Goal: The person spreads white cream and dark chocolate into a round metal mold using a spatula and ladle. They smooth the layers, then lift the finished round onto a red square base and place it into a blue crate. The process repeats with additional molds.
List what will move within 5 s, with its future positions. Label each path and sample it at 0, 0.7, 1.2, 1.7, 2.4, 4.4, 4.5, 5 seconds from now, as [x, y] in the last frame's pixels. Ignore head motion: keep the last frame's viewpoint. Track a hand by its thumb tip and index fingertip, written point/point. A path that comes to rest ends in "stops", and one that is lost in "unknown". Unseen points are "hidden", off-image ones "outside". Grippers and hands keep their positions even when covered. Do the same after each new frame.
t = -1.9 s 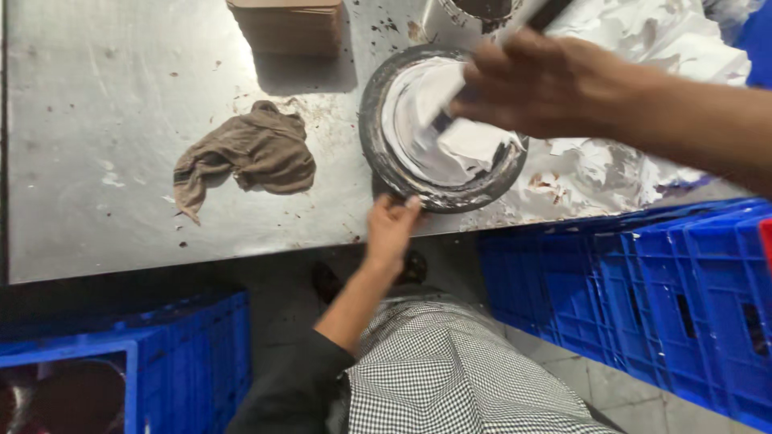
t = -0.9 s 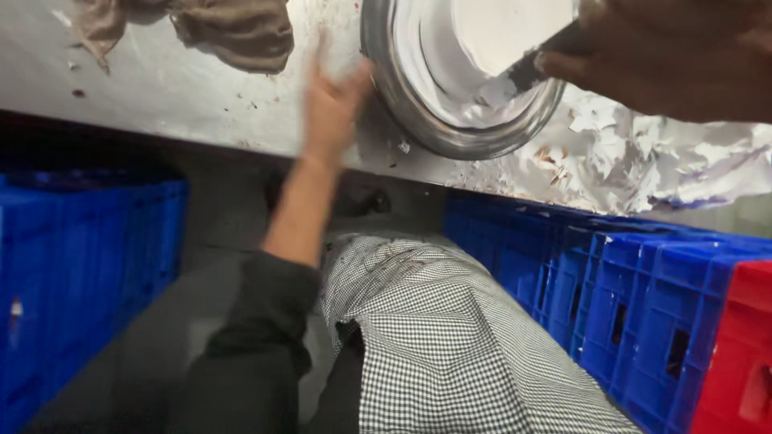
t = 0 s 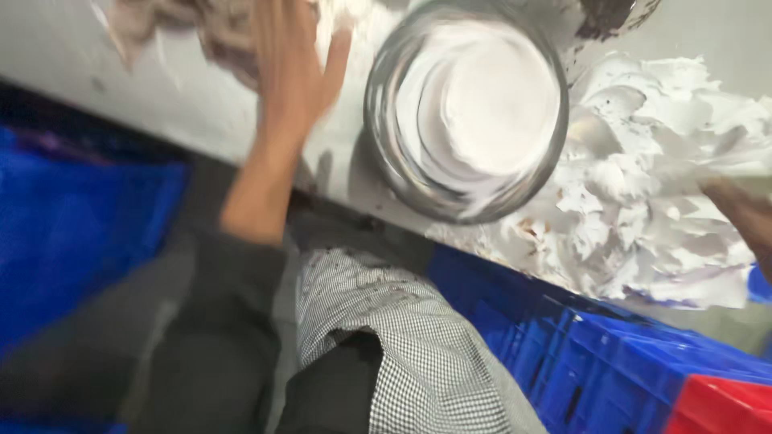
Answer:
long metal spatula with black handle: [682, 181] [514, 269] [540, 277] [489, 227] [531, 225] [553, 278] [516, 300] [476, 300]
round metal turntable: [466, 113] [456, 126] [442, 116] [428, 127] [428, 130] [414, 111] [423, 106] [433, 100]
round cream-covered cake: [489, 106] [468, 129] [451, 112] [440, 118] [439, 123] [425, 105] [429, 96] [435, 85]
brown cloth rag: [199, 30] outside outside outside outside outside outside [200, 56]
left hand: [342, 57]/outside [326, 81]/[319, 17] [357, 58]/[360, 44] [375, 258]/[386, 253] [407, 274]/[420, 272] outside outside [105, 20]/outside
right hand: [688, 209]/[670, 175] [492, 293]/[488, 290] [522, 306]/[532, 286] [495, 293]/[500, 267] [509, 316]/[534, 278] [508, 294]/[544, 287] [483, 320]/[514, 307] [471, 318]/[460, 329]

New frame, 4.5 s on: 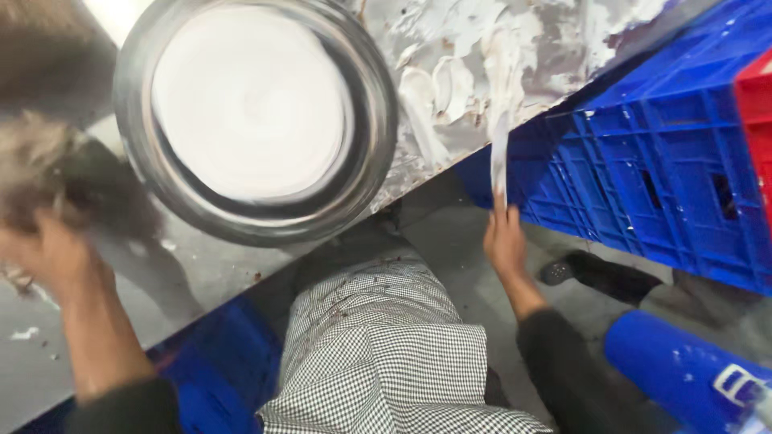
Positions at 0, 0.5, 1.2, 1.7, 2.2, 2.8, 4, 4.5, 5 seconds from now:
long metal spatula with black handle: [501, 163] [473, 191] [76, 317] outside outside [53, 260] [109, 273] [54, 248] [101, 156]
round metal turntable: [256, 116] [245, 115] [181, 149] [214, 92] [174, 118] [237, 105] [248, 105] [241, 106] [175, 124]
round cream-covered cake: [250, 104] [231, 105] [174, 121] [210, 63] [179, 99] [244, 90] [239, 87] [240, 89] [181, 110]
brown cloth rag: [42, 175] [64, 308] [182, 294] [27, 242] [78, 246] stops
left hand: [51, 189]/[26, 166] outside [184, 287]/[167, 281] [42, 225]/outside [118, 265]/[105, 219] [196, 254]/[189, 220] [247, 247]/[247, 222] [207, 245]/[195, 216] [280, 287]/[291, 265]
right hand: [490, 204]/[503, 171] [482, 209]/[484, 224] [250, 257]/[217, 247] [137, 152]/[108, 96] outside outside [485, 46]/[461, 7] [452, 88]/[426, 62] [192, 204]/[161, 198]

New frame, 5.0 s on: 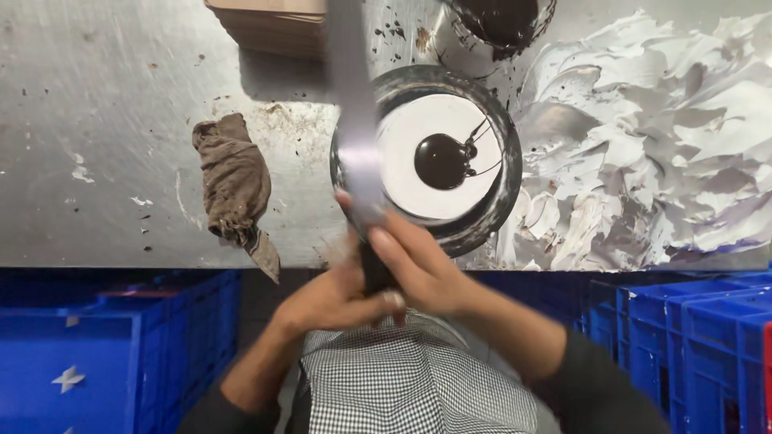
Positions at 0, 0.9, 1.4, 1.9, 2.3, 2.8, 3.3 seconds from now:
long metal spatula with black handle: [358, 151] [466, 206] [462, 212] [459, 211] [455, 214] [455, 189] [592, 193]
round metal turntable: [426, 162] [423, 171] [426, 178] [426, 183] [426, 185] [429, 175] [434, 163]
round cream-covered cake: [437, 157] [430, 159] [431, 167] [432, 172] [432, 174] [438, 165] [440, 155]
left hand: [390, 297]/[402, 287] [408, 283]/[415, 271] [393, 260]/[398, 256] [389, 259]/[393, 255] [383, 259]/[388, 252] [339, 214]/[348, 205] [442, 284]/[447, 285]
right hand: [403, 210]/[374, 194] [490, 285]/[491, 237] [487, 288]/[487, 239] [484, 286]/[485, 238] [481, 287]/[482, 239] [495, 246]/[483, 210] [574, 231]/[594, 187]

